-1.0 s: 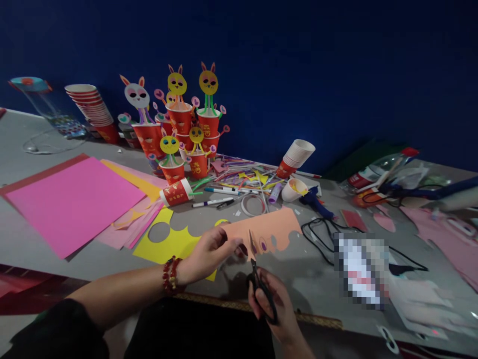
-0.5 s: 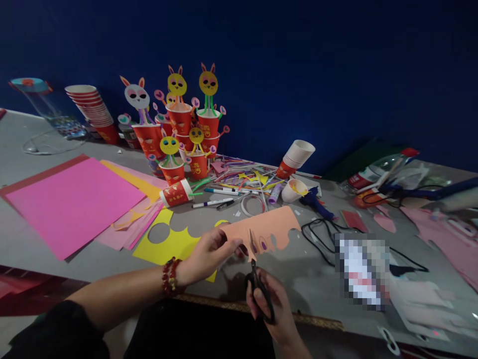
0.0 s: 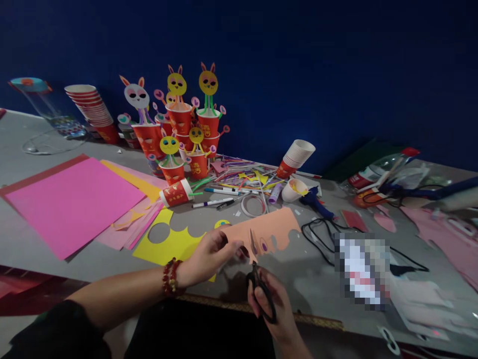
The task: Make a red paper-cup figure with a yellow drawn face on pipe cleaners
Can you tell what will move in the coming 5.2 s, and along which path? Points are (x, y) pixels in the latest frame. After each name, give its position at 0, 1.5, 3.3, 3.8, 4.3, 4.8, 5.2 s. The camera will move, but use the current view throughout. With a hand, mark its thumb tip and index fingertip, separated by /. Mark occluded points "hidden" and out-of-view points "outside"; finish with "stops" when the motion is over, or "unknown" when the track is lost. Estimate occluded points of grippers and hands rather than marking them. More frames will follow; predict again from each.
black-handled scissors: (255, 271) (255, 270) (251, 266) (266, 273) (265, 271) (256, 269) (254, 269)
peach paper sheet: (263, 228) (261, 226) (254, 219) (250, 212) (254, 225) (246, 225) (244, 223)
left hand: (245, 240)/(244, 249) (246, 243)/(245, 249) (242, 231)/(241, 244) (237, 226)/(240, 236) (240, 237)/(239, 243) (249, 244)/(248, 255) (248, 242)/(245, 255)
right hand: (255, 286)/(253, 297) (253, 283)/(251, 290) (246, 271)/(245, 279) (263, 281)/(264, 291) (262, 277)/(260, 284) (252, 278)/(254, 286) (250, 277)/(248, 284)

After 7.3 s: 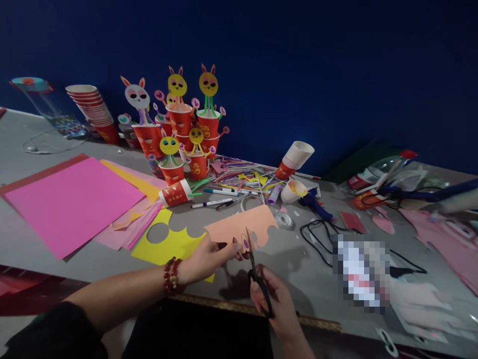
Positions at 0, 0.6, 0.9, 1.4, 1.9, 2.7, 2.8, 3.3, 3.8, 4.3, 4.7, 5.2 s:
peach paper sheet: (243, 225) (243, 226) (243, 226) (244, 228) (245, 229) (250, 234) (250, 234) (251, 235) (251, 234) (253, 233) stops
left hand: (246, 243)/(244, 255) (247, 243)/(245, 255) (247, 243)/(245, 254) (243, 241)/(242, 258) (243, 244)/(244, 259) (246, 246)/(246, 262) (246, 246)/(247, 263) (245, 246)/(246, 265) stops
right hand: (251, 279)/(258, 292) (250, 279)/(260, 292) (250, 279)/(260, 290) (250, 281)/(258, 292) (251, 280)/(260, 291) (252, 284)/(262, 293) (252, 285)/(262, 292) (255, 286)/(263, 294) (255, 286)/(266, 294) (252, 284)/(265, 293) (254, 286)/(260, 293) (250, 291)/(249, 298)

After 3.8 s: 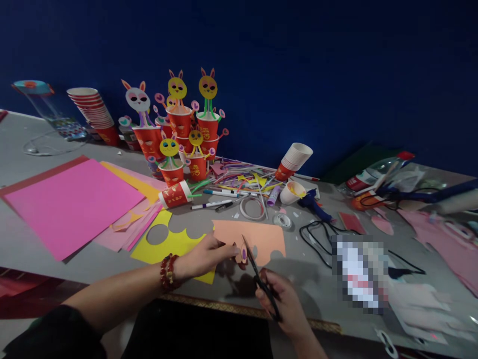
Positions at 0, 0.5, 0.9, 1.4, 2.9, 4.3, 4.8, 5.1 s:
black-handled scissors: (258, 275) (257, 276) (257, 276) (250, 278) (250, 276) stops
right hand: (254, 287)/(265, 295) (251, 285)/(264, 294) (253, 287)/(259, 295) (249, 292)/(248, 299) (249, 287)/(254, 296) (247, 288)/(249, 295) stops

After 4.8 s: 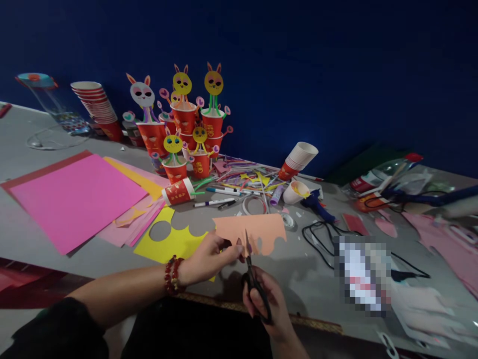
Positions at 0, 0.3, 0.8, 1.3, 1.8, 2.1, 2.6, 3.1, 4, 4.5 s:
left hand: (248, 246)/(243, 263) (249, 246)/(244, 263) (250, 246)/(242, 263) (250, 246)/(246, 259) (245, 242)/(247, 253) (248, 245)/(252, 256) (245, 243)/(251, 256) (248, 244)/(247, 260) (247, 245)/(248, 256) (246, 243)/(251, 249)
right hand: (250, 289)/(250, 294) (251, 288)/(250, 295) (250, 286)/(249, 293) (251, 285)/(252, 292) (249, 287)/(251, 293) (252, 288)/(249, 292) (250, 284)/(249, 291) (250, 284)/(246, 285) (248, 282)/(244, 282) (247, 277)/(240, 270)

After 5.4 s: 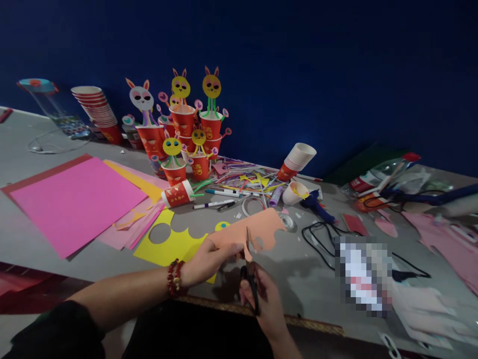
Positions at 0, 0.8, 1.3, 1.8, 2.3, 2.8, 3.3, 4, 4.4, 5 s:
black-handled scissors: (249, 269) (292, 264) (313, 270) (304, 268) (300, 266) (297, 263) (299, 264) (274, 250) (278, 253) (277, 269)
peach paper sheet: hidden (245, 206) (276, 241) stops
small peach paper ear with purple center: hidden hidden hidden hidden hidden hidden hidden (251, 288) (255, 291) (257, 268)
right hand: (242, 278)/(245, 288) (283, 272)/(292, 277) (303, 272)/(303, 279) (295, 271)/(297, 278) (291, 269)/(297, 281) (288, 267)/(295, 279) (288, 267)/(296, 279) (258, 274)/(255, 256) (256, 274)/(258, 260) (265, 281)/(264, 280)

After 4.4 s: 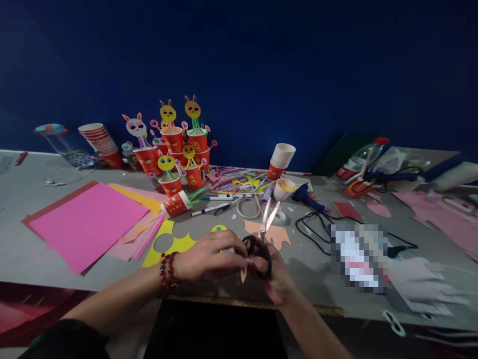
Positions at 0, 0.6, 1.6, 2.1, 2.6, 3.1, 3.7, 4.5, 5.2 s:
black-handled scissors: (261, 239) (265, 255) (258, 276) (258, 276) (260, 277) (261, 282) (262, 283) (284, 261) (281, 260)
small peach paper ear with purple center: (243, 273) (244, 254) (250, 256) (250, 255) (251, 256) (250, 259) stops
left hand: (237, 270)/(247, 271) (246, 252)/(237, 261) (253, 254)/(242, 263) (253, 254)/(242, 263) (255, 256)/(244, 265) (253, 256)/(245, 265) (251, 257)/(244, 266) (249, 262)/(245, 269) (249, 261)/(247, 265)
right hand: (244, 259)/(247, 249) (254, 265)/(256, 268) (254, 288)/(257, 293) (254, 288)/(259, 294) (256, 288)/(262, 297) (258, 296)/(266, 302) (260, 297)/(268, 303) (261, 271)/(266, 265) (254, 262)/(259, 260)

